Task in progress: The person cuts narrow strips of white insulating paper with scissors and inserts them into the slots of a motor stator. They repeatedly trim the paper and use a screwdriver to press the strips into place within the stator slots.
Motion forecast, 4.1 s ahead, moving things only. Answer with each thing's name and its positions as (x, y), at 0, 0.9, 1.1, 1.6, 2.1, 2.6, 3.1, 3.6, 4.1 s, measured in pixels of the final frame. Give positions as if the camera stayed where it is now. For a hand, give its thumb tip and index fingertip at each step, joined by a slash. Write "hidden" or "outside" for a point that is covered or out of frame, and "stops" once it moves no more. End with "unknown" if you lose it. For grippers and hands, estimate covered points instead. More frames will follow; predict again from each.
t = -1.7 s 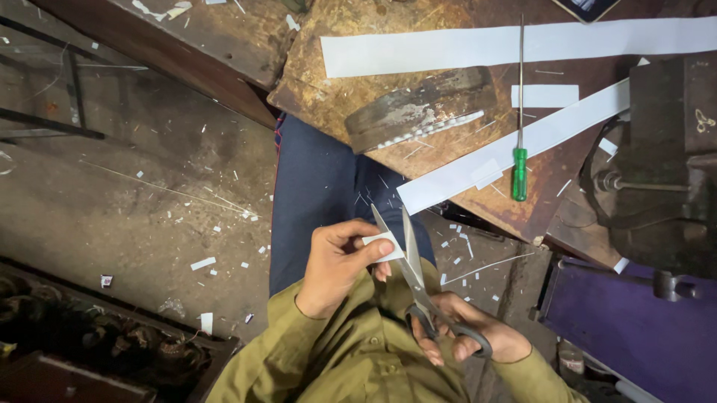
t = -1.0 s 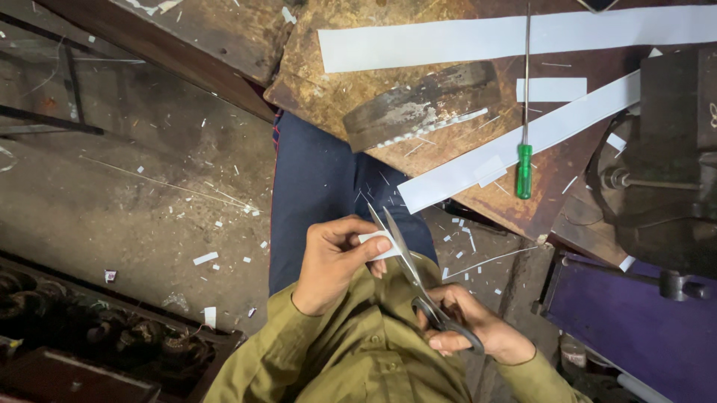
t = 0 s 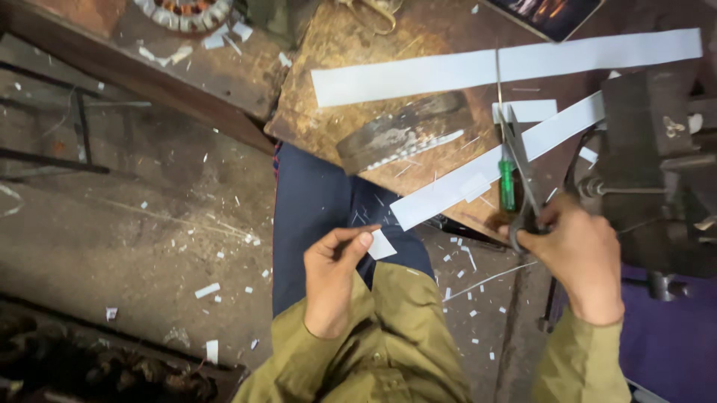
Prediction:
small white paper piece: (380, 244) (418, 257) (410, 255) (409, 251) (422, 225) (411, 161) stops
steel motor stator with paper-lined slots: (403, 133) (403, 133) (403, 133) (403, 133) (403, 133) (407, 115) (405, 129) stops
left hand: (367, 239)/(372, 235) (403, 252)/(404, 245) (401, 254)/(399, 249) (395, 244)/(392, 247) (399, 173)/(374, 142) (407, 106)/(391, 68) (415, 148)/(383, 100) (414, 148)/(380, 103) (407, 145)/(373, 105)
right hand: (507, 234)/(549, 225) (433, 258)/(433, 256) (422, 255)/(423, 247) (405, 265)/(414, 237) (421, 233)/(435, 222) (415, 169)/(422, 162) (412, 168)/(417, 161) (417, 172)/(426, 161) (418, 170)/(426, 163)

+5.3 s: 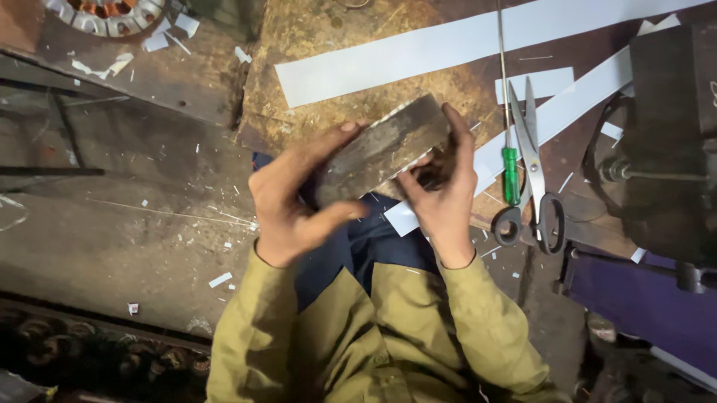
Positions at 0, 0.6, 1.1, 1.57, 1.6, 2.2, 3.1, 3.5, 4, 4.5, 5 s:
small white paper piece: hidden hidden hidden hidden hidden hidden hidden (365, 132) (319, 110) (257, 80) (336, 239)
steel motor stator with paper-lined slots: (381, 151) (366, 147) (368, 151) (376, 151) (377, 151) (396, 144) (398, 139) (401, 138) (389, 133) (386, 143) (386, 143)
long white paper strip: (510, 146) (510, 146) (510, 146) (510, 146) (510, 146) (510, 146) (510, 146) (510, 146) (536, 130) (541, 141) (514, 145)
left hand: (361, 203)/(342, 128) (345, 137)/(356, 114) (348, 133)/(354, 118) (353, 129)/(355, 119) (352, 130)/(356, 122) (356, 145)/(358, 128) (351, 149)/(363, 130) (341, 145)/(350, 124) (339, 141)/(353, 122) (251, 105)/(248, 96) (343, 251)/(349, 250)
right hand: (401, 169)/(450, 110) (386, 167)/(441, 111) (386, 172)/(439, 119) (387, 176)/(441, 131) (388, 180)/(445, 131) (401, 179)/(411, 175) (401, 182)/(408, 157) (415, 176)/(422, 173) (400, 229)/(407, 221) (412, 239)/(421, 230) (521, 236)/(554, 220)

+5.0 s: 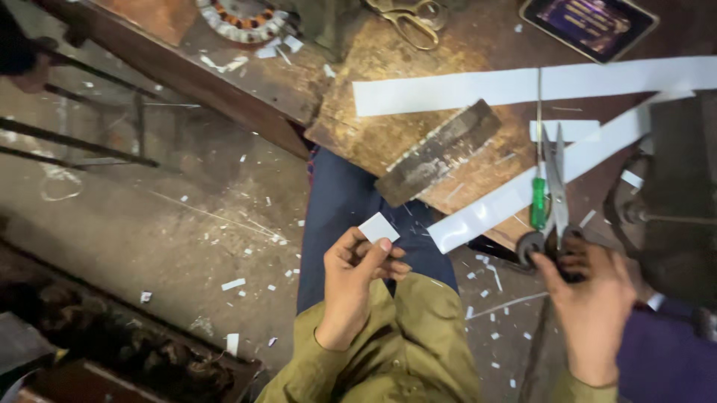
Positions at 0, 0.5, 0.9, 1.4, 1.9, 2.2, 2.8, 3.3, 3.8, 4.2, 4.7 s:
black-handled scissors: (558, 203) (547, 230) (500, 312) (473, 306) (466, 304) (465, 305) (560, 250) (565, 216) stops
small white paper piece: (379, 229) (430, 248) (460, 244) (478, 246) (475, 249) (476, 251) (464, 249) (443, 259) (448, 260) (436, 262) (458, 209)
green-handled screwdriver: (539, 159) (539, 159) (530, 161) (524, 161) stops
left hand: (384, 239)/(388, 241) (429, 259)/(438, 258) (460, 257)/(461, 269) (481, 257)/(475, 273) (480, 259)/(477, 273) (479, 262)/(478, 273) (464, 263)/(460, 266) (453, 275)/(439, 283) (434, 268)/(432, 255) (424, 257)/(426, 253) (419, 216)/(403, 192)
right hand: (540, 257)/(571, 245) (535, 280)/(574, 268) (497, 365)/(475, 353) (452, 362)/(458, 340) (455, 352)/(459, 344) (453, 352)/(458, 346) (531, 285)/(574, 290) (461, 275)/(469, 261) (465, 267)/(466, 251) (449, 262)/(453, 258) (453, 217)/(464, 199)

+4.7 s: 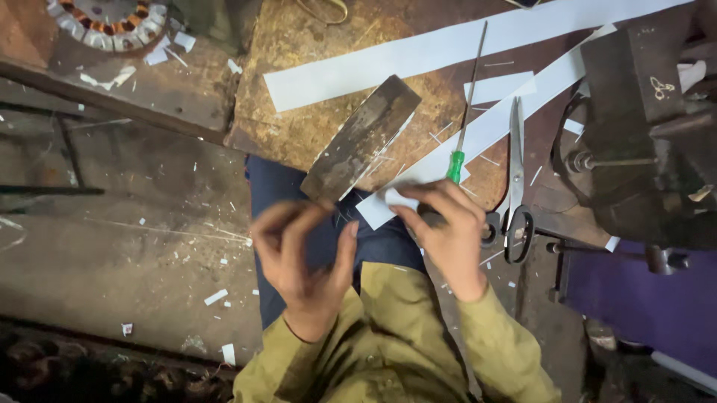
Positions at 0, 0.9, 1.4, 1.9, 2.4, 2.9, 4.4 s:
black-handled scissors: (515, 179) (515, 179) (515, 179) (515, 179) (515, 179) (515, 179) (416, 281)
small white paper piece: (401, 200) (386, 178) (382, 179) (382, 176) hidden hidden hidden
steel motor stator with paper-lined slots: (362, 141) (367, 154) (363, 152) (367, 152) (367, 154) (360, 158) (360, 158)
long white paper strip: (473, 140) (473, 140) (473, 140) (473, 140) (473, 140) (473, 140) (472, 161)
left hand: (351, 224)/(322, 207) (350, 212)/(308, 170) (349, 209)/(307, 171) (350, 210)/(309, 170) (348, 214)/(307, 176) (265, 202)/(281, 146) (368, 246)/(375, 254)
right hand: (398, 210)/(405, 189) (387, 175)/(396, 168) (375, 187)/(389, 171) (387, 183)/(395, 167) (382, 178)/(387, 169) (401, 188)/(410, 181) (422, 338)/(431, 324)

